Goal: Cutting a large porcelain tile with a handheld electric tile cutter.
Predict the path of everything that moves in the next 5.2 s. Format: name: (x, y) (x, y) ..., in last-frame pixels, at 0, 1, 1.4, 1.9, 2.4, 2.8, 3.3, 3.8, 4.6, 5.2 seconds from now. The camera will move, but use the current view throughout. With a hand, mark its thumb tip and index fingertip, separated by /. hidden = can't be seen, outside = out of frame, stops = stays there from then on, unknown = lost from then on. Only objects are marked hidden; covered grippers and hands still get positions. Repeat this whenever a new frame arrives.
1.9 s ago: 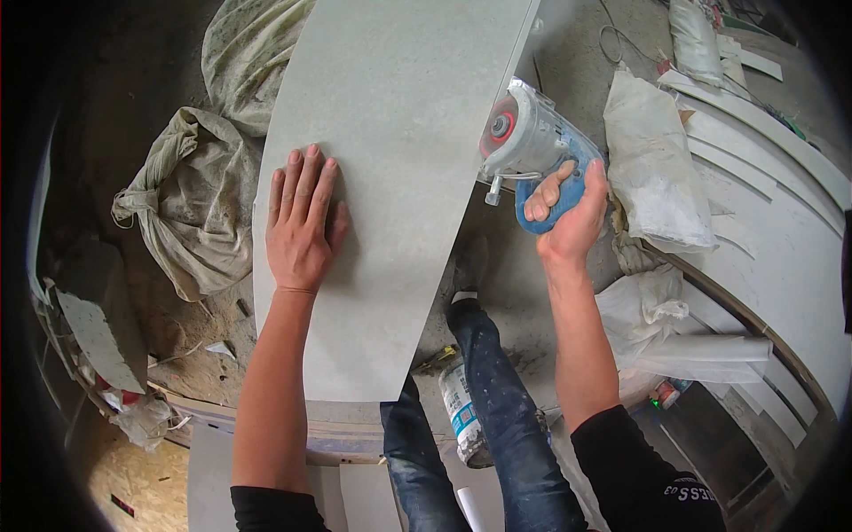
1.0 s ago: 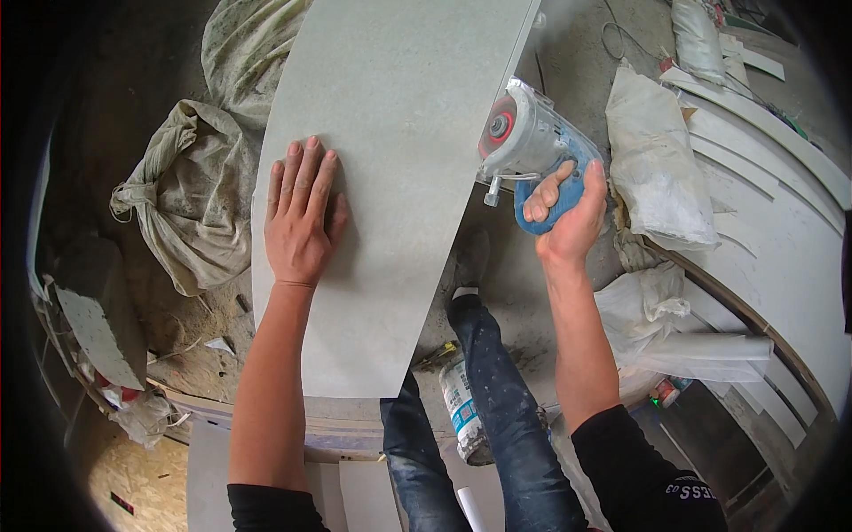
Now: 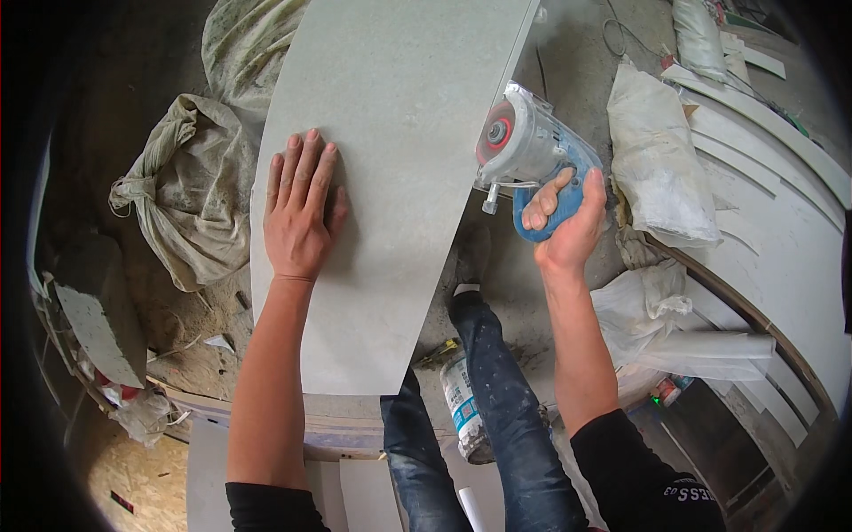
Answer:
handheld electric tile cutter with blue handle: (534, 154) (527, 163) (529, 171) (523, 170) (524, 177) (522, 180) (521, 185) (520, 189) (518, 198) (514, 205)
right hand: (599, 171)/(562, 186) (595, 182)/(559, 197) (596, 189)/(558, 199) (590, 181)/(555, 196) (590, 191)/(553, 207) (588, 195)/(551, 210) (585, 197)/(548, 213) (584, 204)/(548, 219) (582, 215)/(545, 232) (579, 225)/(541, 237)

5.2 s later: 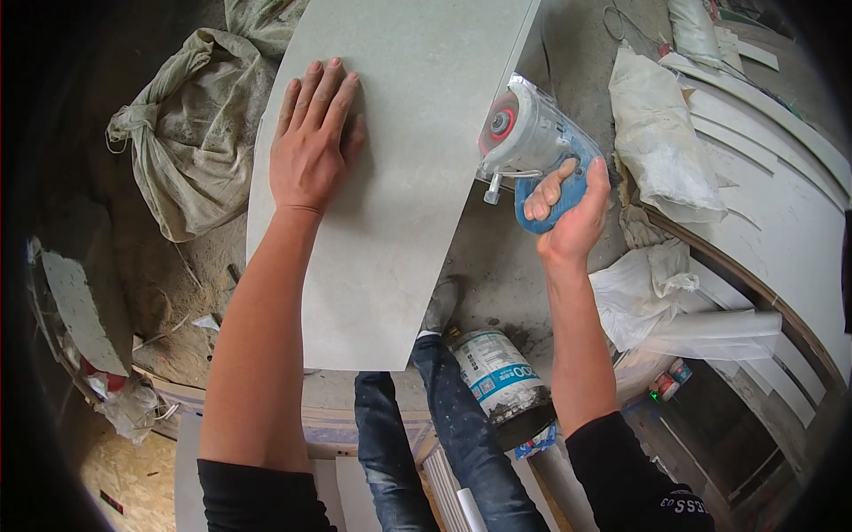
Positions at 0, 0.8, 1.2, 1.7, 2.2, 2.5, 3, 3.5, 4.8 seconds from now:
handheld electric tile cutter with blue handle: (537, 144) (532, 152) (532, 157) (530, 163) (528, 167) (527, 170) (527, 176) (523, 178) (518, 190)
left hand: (350, 116)/(355, 71) (350, 115)/(356, 71) (352, 114)/(356, 71) (353, 113)/(356, 71) (330, 185)/(329, 138) (315, 220)/(302, 176) (319, 219)/(303, 176) unknown
right hand: (602, 163)/(565, 177) (599, 171)/(561, 186) (597, 175)/(560, 189) (597, 183)/(559, 197) (593, 185)/(556, 198) (591, 188)/(554, 201) (591, 194)/(552, 206) (580, 193)/(547, 208) (584, 189)/(551, 202)

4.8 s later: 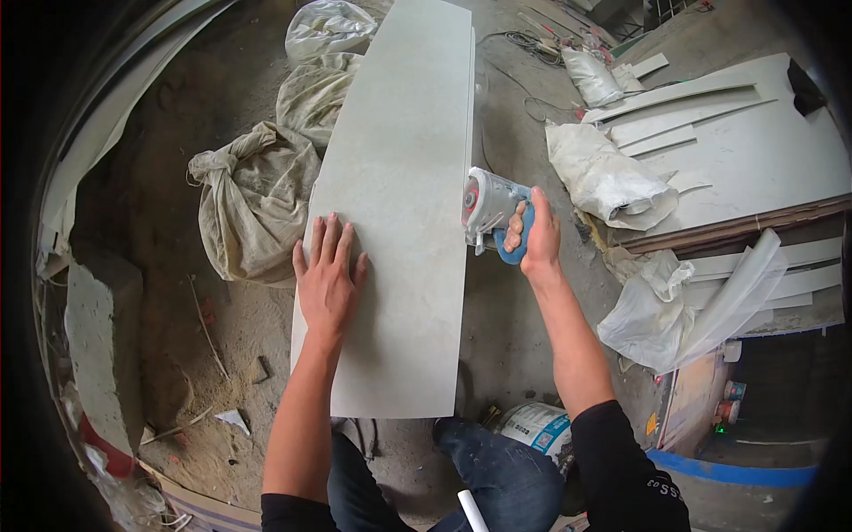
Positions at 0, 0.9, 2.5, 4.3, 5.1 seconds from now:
handheld electric tile cutter with blue handle: (499, 210) (499, 214) (500, 226) (499, 241) (498, 242)
right hand: (540, 188)/(524, 210) (541, 191)/(526, 213) (544, 203)/(527, 225) (545, 222)/(528, 242) (544, 224)/(527, 245)

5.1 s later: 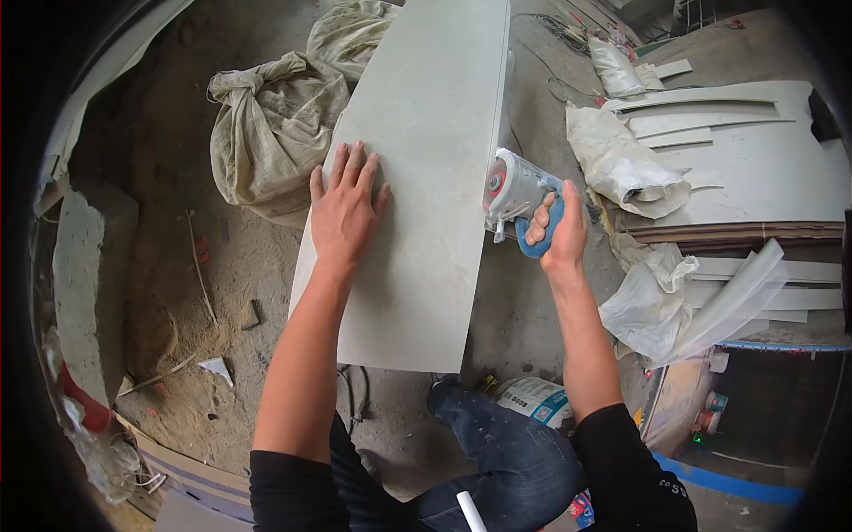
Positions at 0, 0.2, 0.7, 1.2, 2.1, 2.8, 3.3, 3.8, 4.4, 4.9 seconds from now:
handheld electric tile cutter with blue handle: (523, 196) (523, 201) (523, 205) (521, 207) (522, 215) (521, 220) (521, 226) stops
right hand: (572, 183)/(553, 202) (570, 188)/(551, 207) (572, 193)/(553, 212) (571, 196)/(552, 216) (571, 205)/(550, 224) (571, 211)/(550, 230) (572, 219)/(549, 238) stops

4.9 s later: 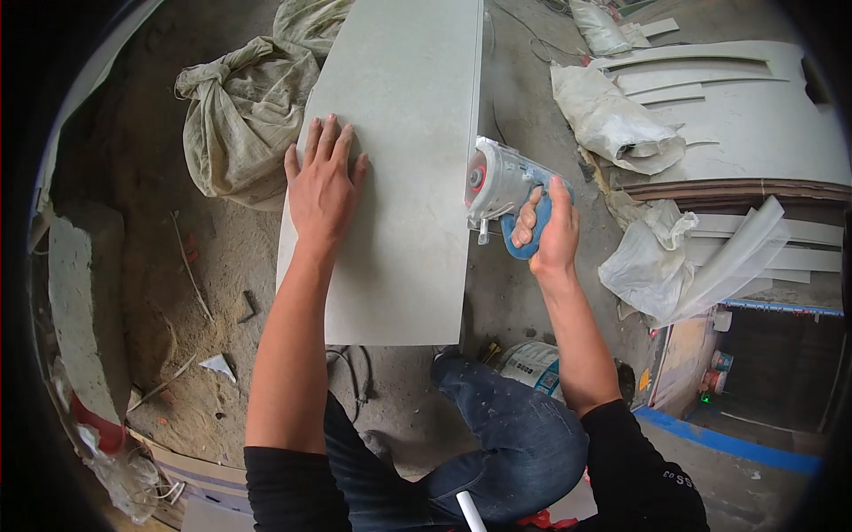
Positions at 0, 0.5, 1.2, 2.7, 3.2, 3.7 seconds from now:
handheld electric tile cutter with blue handle: (507, 189) (507, 194) (507, 201) (510, 215) (508, 218) (509, 222)
right hand: (559, 178)/(537, 199) (560, 183)/(538, 205) (562, 192)/(539, 214) (564, 208)/(540, 229) (564, 211)/(539, 233) (564, 216)/(539, 238)

